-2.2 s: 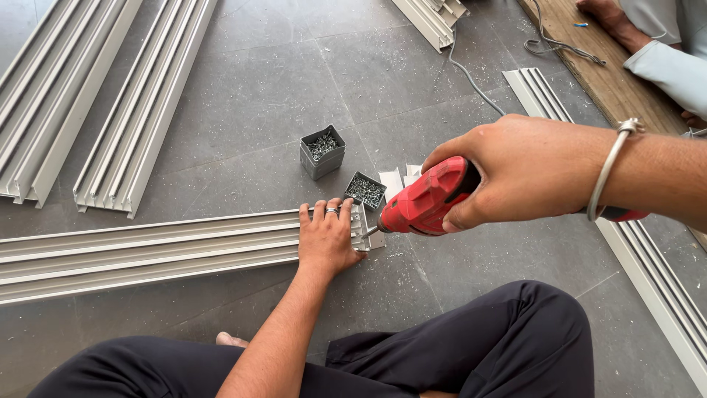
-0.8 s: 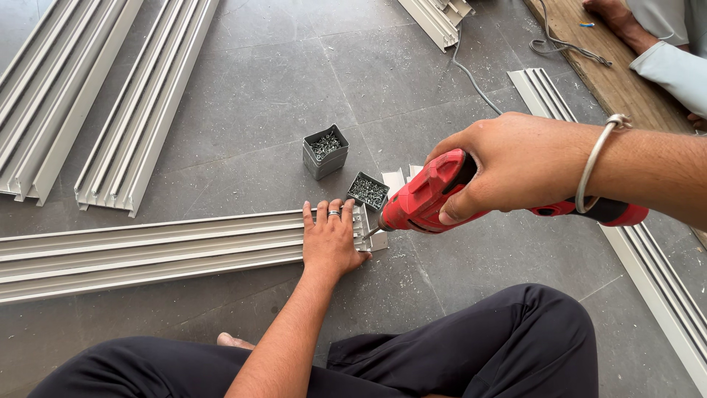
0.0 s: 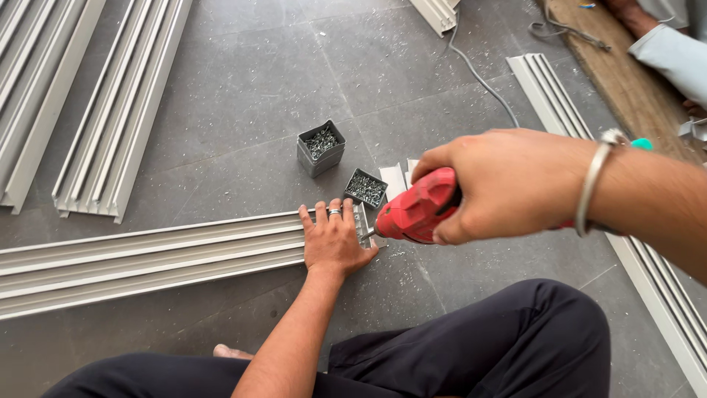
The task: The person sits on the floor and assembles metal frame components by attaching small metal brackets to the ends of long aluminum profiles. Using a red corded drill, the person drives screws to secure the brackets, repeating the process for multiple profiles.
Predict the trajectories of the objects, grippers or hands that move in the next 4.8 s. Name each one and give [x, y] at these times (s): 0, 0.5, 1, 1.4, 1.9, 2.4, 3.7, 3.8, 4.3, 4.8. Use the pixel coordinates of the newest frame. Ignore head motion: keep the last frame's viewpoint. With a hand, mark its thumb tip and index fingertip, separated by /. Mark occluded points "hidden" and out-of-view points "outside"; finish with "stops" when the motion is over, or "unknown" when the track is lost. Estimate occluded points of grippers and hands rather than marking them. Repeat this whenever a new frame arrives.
red corded drill: [422, 207] [410, 219] [408, 212] [405, 211] [405, 208] [403, 209] [400, 214] [403, 212] [407, 209] [398, 212]
long grooved aluminum profile: [177, 258] [178, 244] [180, 244] [179, 246] [176, 245] [175, 246] [170, 248] [170, 249] [173, 247] [149, 247]
right hand: [441, 244]/[425, 185] [439, 250]/[423, 209] [437, 239]/[423, 200] [440, 240]/[419, 202] [439, 237]/[413, 195] [443, 233]/[419, 198] [434, 225]/[417, 209] [441, 232]/[413, 205] [449, 232]/[419, 201] [441, 233]/[411, 205]

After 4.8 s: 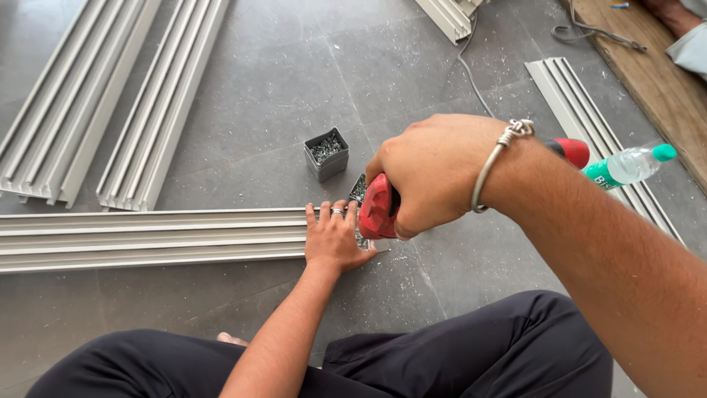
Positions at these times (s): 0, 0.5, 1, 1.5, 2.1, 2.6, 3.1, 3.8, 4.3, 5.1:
red corded drill: [379, 208] [394, 213] [431, 221] [460, 219] [501, 217] [486, 218] [472, 216] [470, 222] [550, 194] [460, 181]
long grooved aluminum profile: [177, 238] [181, 236] [188, 237] [208, 249] [220, 256] [221, 254] [218, 253] [203, 229] [215, 222] [139, 210]
left hand: [371, 247]/[351, 199] [385, 256]/[356, 197] [390, 257]/[359, 196] [397, 266]/[372, 208] [406, 273]/[382, 213] [400, 272]/[376, 210] [402, 272]/[378, 210] [396, 268]/[376, 203] [383, 264]/[357, 188] [148, 206]/[140, 234]
right hand: [415, 227]/[394, 203] [431, 235]/[403, 192] [488, 251]/[413, 203] [535, 219]/[438, 224] [552, 224]/[478, 232] [535, 215]/[467, 241] [529, 207]/[467, 232] [547, 215]/[454, 239] [574, 220]/[552, 190] [466, 214]/[457, 176]

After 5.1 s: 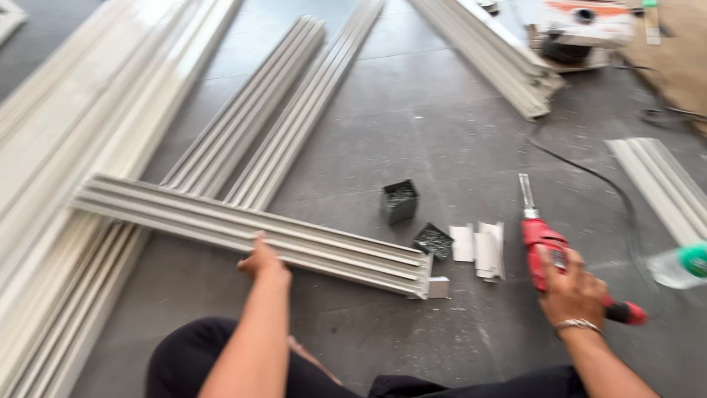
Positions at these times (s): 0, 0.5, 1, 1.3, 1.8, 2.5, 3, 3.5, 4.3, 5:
red corded drill: [547, 252] [539, 262] [535, 268] stops
long grooved aluminum profile: [254, 234] [262, 233] [207, 131] [338, 77] [287, 259] [232, 296] [249, 292] [255, 289] [249, 274] [238, 277]
small metal angle bracket: [462, 243] [462, 243] [462, 243] [462, 243] [462, 243] [462, 243] [462, 243] [462, 243] [462, 243] [472, 255]
small gray metal block: [439, 287] [439, 287] [439, 287] [439, 287] [439, 287] [441, 288] [442, 289] [447, 300] [427, 297] [421, 305]
left hand: [262, 232]/[249, 255] [231, 239]/[251, 229] [159, 135]/[210, 153] [261, 128]/[255, 150] [243, 244]/[224, 240] [308, 297]/[301, 256] [322, 327]/[335, 260] [319, 320]/[343, 254] [300, 312]/[329, 254] [329, 325]/[341, 254]
right hand: [552, 290]/[543, 248] [523, 299]/[538, 256] [495, 225]/[523, 199] [615, 121]/[537, 108] [532, 261]/[516, 236] [442, 301]/[417, 302] [439, 289]/[439, 271] [444, 292]/[443, 285] [436, 292]/[435, 284] [493, 242]/[499, 242]

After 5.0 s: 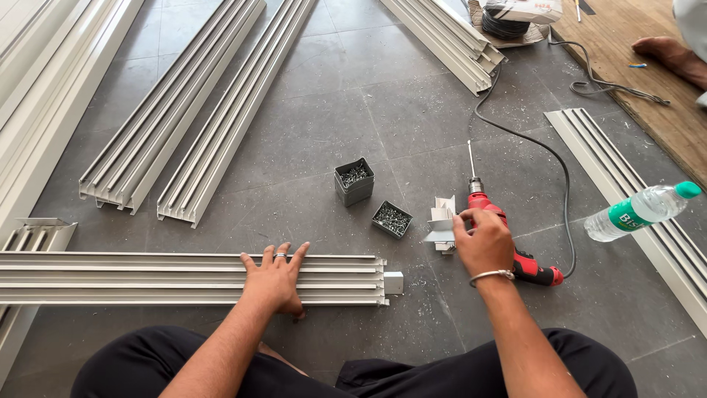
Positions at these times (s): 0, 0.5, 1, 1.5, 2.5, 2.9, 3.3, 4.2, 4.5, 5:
long grooved aluminum profile: [193, 279] [187, 285] [191, 288] [188, 285] [191, 284] [188, 289] [190, 287] [205, 292] [207, 293] [213, 291]
small metal angle bracket: [440, 232] [422, 252] [425, 254] [406, 271] [394, 292] [390, 271] [404, 280] [388, 283] [383, 284] [381, 283]
left hand: [299, 318]/[306, 243] [315, 322]/[317, 249] [323, 325]/[322, 251] [314, 315]/[320, 254] [312, 314]/[318, 251] [312, 319]/[317, 255] [308, 317]/[312, 253] [316, 319]/[320, 257] [318, 319]/[320, 258] [355, 327]/[344, 252]
right hand: [457, 218]/[463, 218] [430, 246]/[426, 238] [435, 264]/[439, 236] [412, 265]/[420, 272] [400, 307]/[412, 309] [395, 283]/[405, 286] [406, 279]/[414, 277] [387, 276]/[389, 276] [381, 282]/[386, 274] [395, 289]/[393, 275]

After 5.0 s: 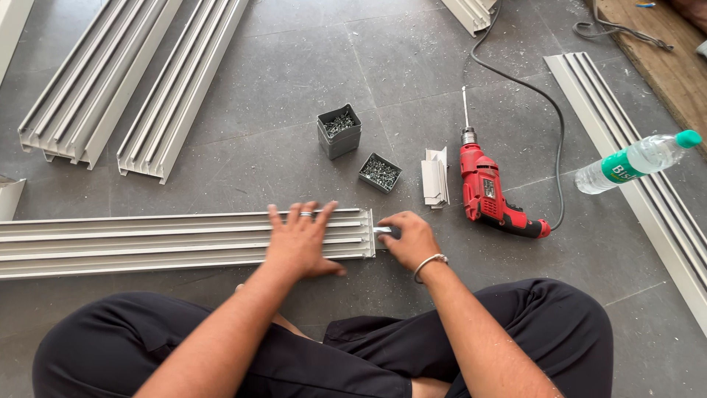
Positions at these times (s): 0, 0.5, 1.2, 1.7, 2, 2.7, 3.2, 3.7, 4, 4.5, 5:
long grooved aluminum profile: [188, 241] [185, 239] [184, 238] [188, 239] [175, 225] [167, 239] [171, 244] stops
small gray metal block: [384, 233] [376, 232] [373, 228] [376, 230] [377, 216] [376, 229] [381, 233] [382, 235] [382, 236] [380, 242] [380, 242]
left hand: [343, 275]/[330, 200] [366, 263]/[357, 202] [366, 257]/[355, 202] [366, 257]/[357, 204] [364, 246]/[354, 191] [363, 257]/[353, 202] [373, 270]/[357, 206] [367, 267]/[359, 211] [368, 268]/[360, 212] [373, 273]/[363, 203] [373, 272]/[363, 203]
right hand: [384, 238]/[382, 224] [377, 240]/[373, 225] [373, 238]/[369, 222] [374, 239]/[371, 223] [378, 226]/[371, 213] [375, 232]/[371, 214] [378, 235]/[371, 217] [381, 237]/[373, 220] [379, 237]/[373, 220] [388, 180]/[381, 172] [378, 176]/[382, 174]

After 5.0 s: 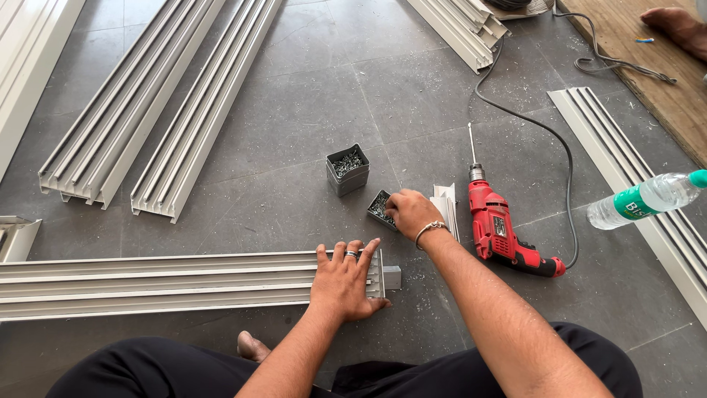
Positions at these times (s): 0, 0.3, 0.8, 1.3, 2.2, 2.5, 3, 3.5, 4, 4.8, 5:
red corded drill: [494, 224] [494, 224] [494, 224] [485, 225] [535, 279] [518, 278] stops
long grooved aluminum profile: [192, 283] [196, 278] [200, 273] [203, 270] [356, 257] [299, 246] [250, 261] [242, 264] [227, 265] [193, 266] [196, 265]
small metal angle bracket: [378, 273] [376, 275] [375, 275] [374, 273] [367, 256] [367, 263] [374, 277] [376, 278] [376, 279] [385, 282] [384, 280]
small metal screw: hidden hidden [390, 218] hidden hidden hidden [451, 176] [444, 181] stops
left hand: [385, 307]/[375, 239] [384, 310]/[375, 241] [381, 307]/[376, 248] [382, 303]/[374, 245] [361, 256]/[364, 238] [367, 270]/[368, 238] [381, 304]/[376, 246] [383, 305]/[377, 247] [382, 308]/[377, 250] stops
right hand: [388, 211]/[392, 208] [392, 213]/[388, 205] [390, 214]/[393, 212] [475, 183]/[477, 180] [505, 244]/[501, 240] [485, 208]/[486, 201] [443, 174]/[440, 169] [439, 181]/[436, 175] [444, 181]/[437, 171] [399, 281]/[388, 273] [400, 282]/[389, 274]

